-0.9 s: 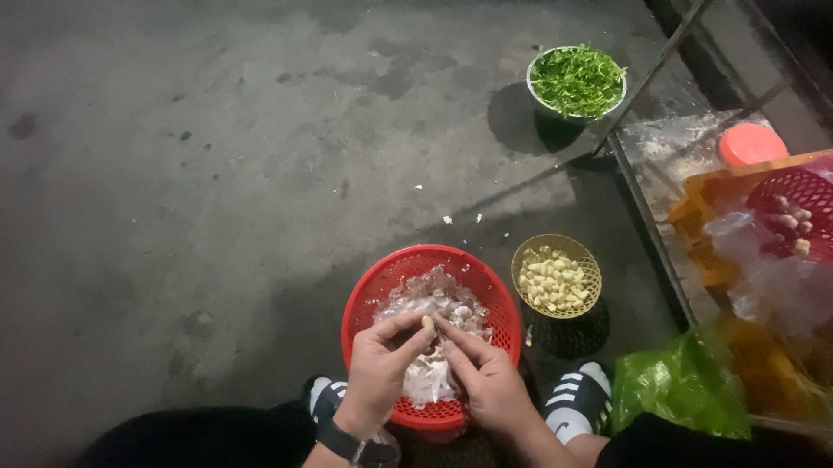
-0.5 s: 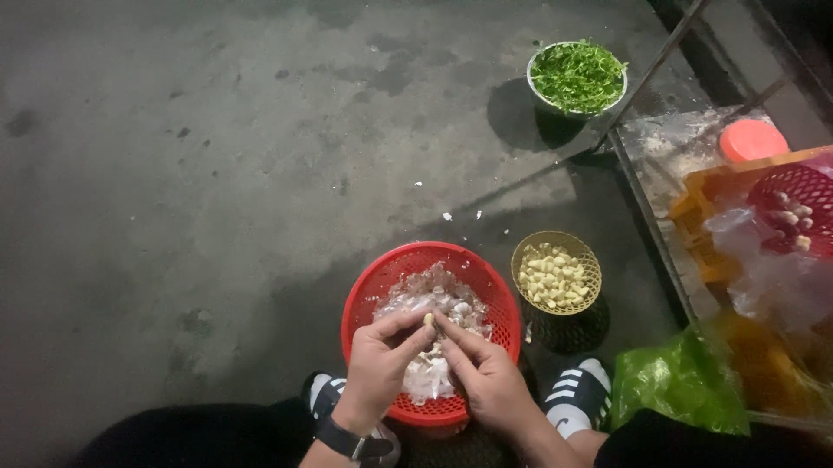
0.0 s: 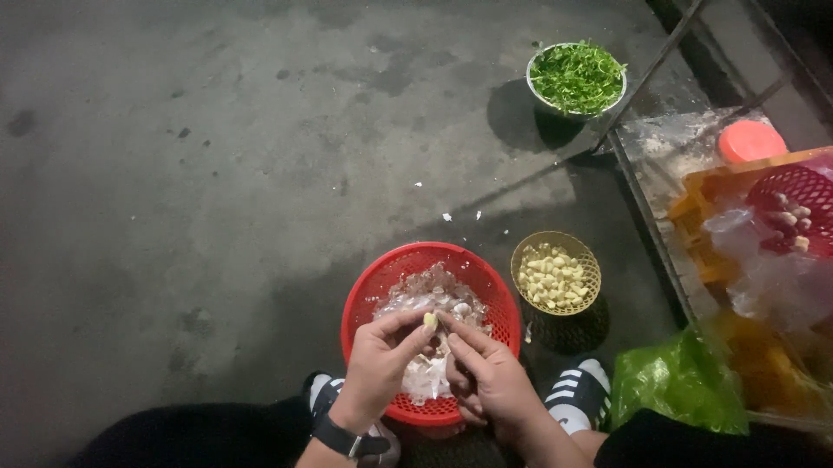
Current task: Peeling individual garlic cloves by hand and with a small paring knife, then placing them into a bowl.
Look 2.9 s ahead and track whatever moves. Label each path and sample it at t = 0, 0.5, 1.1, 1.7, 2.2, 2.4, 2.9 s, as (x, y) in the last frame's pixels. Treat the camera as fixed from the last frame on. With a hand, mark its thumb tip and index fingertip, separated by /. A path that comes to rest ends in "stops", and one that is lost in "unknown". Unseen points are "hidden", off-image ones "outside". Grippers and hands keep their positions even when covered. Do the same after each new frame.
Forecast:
garlic clove: (429, 321) (423, 315) (412, 308) (421, 317) (427, 323) (430, 325) (422, 317)
left hand: (432, 329)/(440, 314) (424, 320)/(430, 306) (405, 311)/(417, 294) (420, 326)/(425, 300) (430, 335)/(429, 315) (433, 334)/(432, 312) (421, 324)/(431, 308)
right hand: (451, 341)/(435, 310) (452, 337)/(435, 307) (455, 337)/(446, 304) (455, 339)/(453, 298) (443, 348)/(431, 313) stops

